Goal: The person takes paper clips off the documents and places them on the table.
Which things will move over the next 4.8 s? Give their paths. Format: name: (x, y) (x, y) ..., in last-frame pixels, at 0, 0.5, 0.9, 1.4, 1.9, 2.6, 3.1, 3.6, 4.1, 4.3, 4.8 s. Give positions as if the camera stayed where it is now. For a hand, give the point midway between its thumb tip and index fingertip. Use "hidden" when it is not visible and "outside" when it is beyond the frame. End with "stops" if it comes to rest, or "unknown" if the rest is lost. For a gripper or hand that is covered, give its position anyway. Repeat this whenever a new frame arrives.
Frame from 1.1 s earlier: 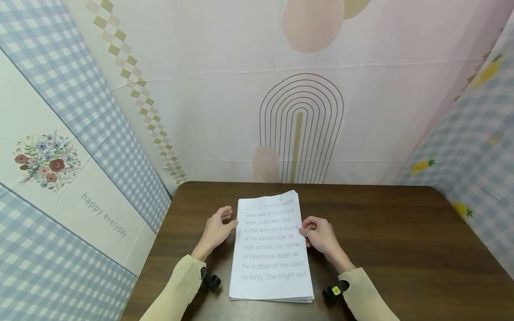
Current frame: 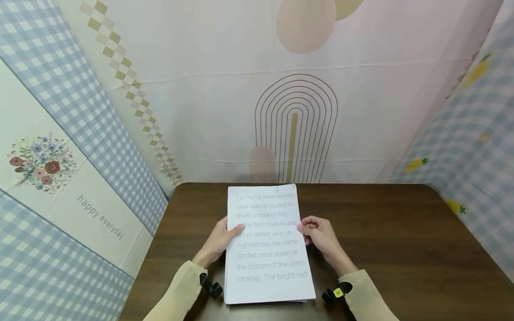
large-print document: (267, 242) (266, 245) (271, 250) (275, 255) (274, 261) (276, 261) (277, 263) stops
green paper clip: (276, 188) (278, 192) (283, 194) (289, 199) hidden hidden hidden hidden hidden hidden (298, 206)
left hand: (247, 220) (247, 223) (251, 225) (256, 229) (256, 236) (256, 236) (256, 239) (255, 243) stops
right hand: (301, 226) (300, 225) (304, 200) (294, 197) (291, 205) (291, 205) (290, 207) (291, 211) (293, 213) (293, 213) (298, 207)

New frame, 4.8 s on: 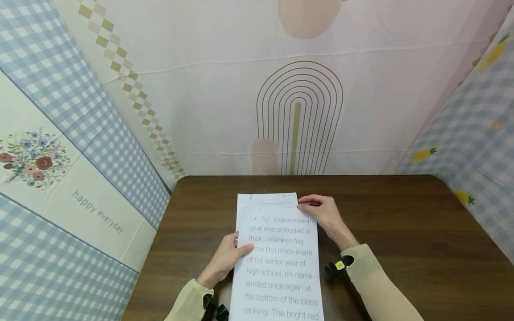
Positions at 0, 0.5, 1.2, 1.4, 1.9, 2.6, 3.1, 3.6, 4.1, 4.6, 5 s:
large-print document: (277, 265) (273, 265) (271, 265) (271, 266) (271, 266) (270, 265) (270, 266) (272, 266) (274, 269) (275, 271) (276, 277)
green paper clip: (300, 203) (308, 205) (317, 221) (318, 224) (317, 225) (317, 227) (317, 227) (318, 228) hidden hidden hidden
right hand: (301, 204) (310, 204) (319, 219) (321, 223) (319, 224) (319, 225) (319, 225) (321, 213) (311, 202) (288, 202) (271, 213)

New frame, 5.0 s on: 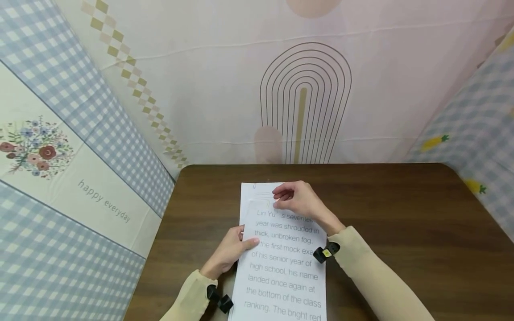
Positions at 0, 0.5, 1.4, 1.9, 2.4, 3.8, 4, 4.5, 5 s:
yellow paper clip: hidden hidden hidden hidden hidden (287, 194) (294, 190) (310, 193) (323, 202)
right hand: (275, 200) (270, 207) (272, 207) (274, 206) (276, 207) (287, 193) (294, 192) (309, 194) (321, 201)

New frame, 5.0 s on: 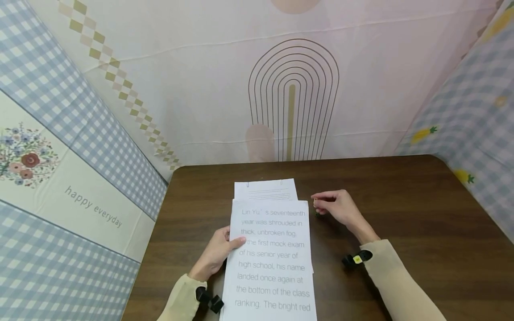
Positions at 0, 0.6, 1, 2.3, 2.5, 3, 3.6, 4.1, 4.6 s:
large-print document: (269, 259) (267, 254) (266, 252) (261, 246) (259, 246) (253, 247) stops
small-print document: (265, 190) (265, 190) (265, 190) (265, 190) (265, 190) (265, 190) (294, 226) stops
yellow paper clip: (316, 201) (320, 208) (320, 210) (320, 213) (320, 213) (320, 213) hidden hidden hidden
left hand: (250, 234) (246, 230) (245, 229) (237, 222) (235, 221) (230, 223) stops
right hand: (314, 200) (321, 208) (321, 209) (319, 203) (314, 200) (295, 189) (291, 184) stops

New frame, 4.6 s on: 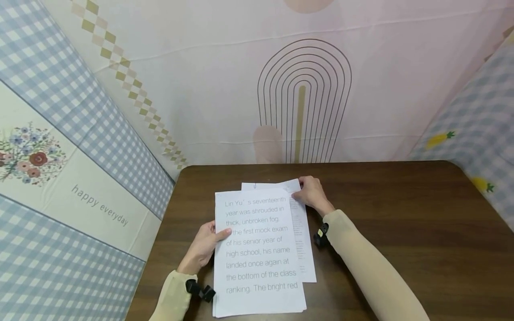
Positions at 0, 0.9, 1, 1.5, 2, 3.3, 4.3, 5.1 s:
large-print document: (256, 251) (247, 248) (247, 247) (243, 238) (251, 228) (256, 226) (239, 207) (239, 207)
small-print document: (300, 231) (304, 232) (307, 233) (336, 241) (347, 249) (335, 254) (299, 245) (285, 244)
pink paper clip: hidden (315, 177) (320, 178) (353, 186) (364, 190) (353, 194) (316, 186) (304, 184)
left hand: (234, 226) (227, 223) (227, 222) (225, 215) (233, 206) (233, 203) (264, 212) (259, 218)
right hand: (296, 190) (321, 187) (327, 188) (358, 194) (367, 202) (356, 207) (322, 197) (310, 196)

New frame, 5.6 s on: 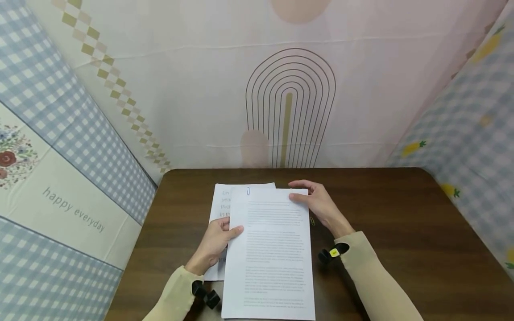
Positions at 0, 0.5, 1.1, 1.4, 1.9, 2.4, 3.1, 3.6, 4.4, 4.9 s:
pink paper clip: hidden hidden hidden hidden hidden (298, 195) (299, 193) (303, 191) (317, 204) (317, 215)
right hand: (291, 191) (290, 192) (291, 193) (292, 194) (296, 196) (299, 195) (299, 194) (304, 192) (318, 202) (317, 213)

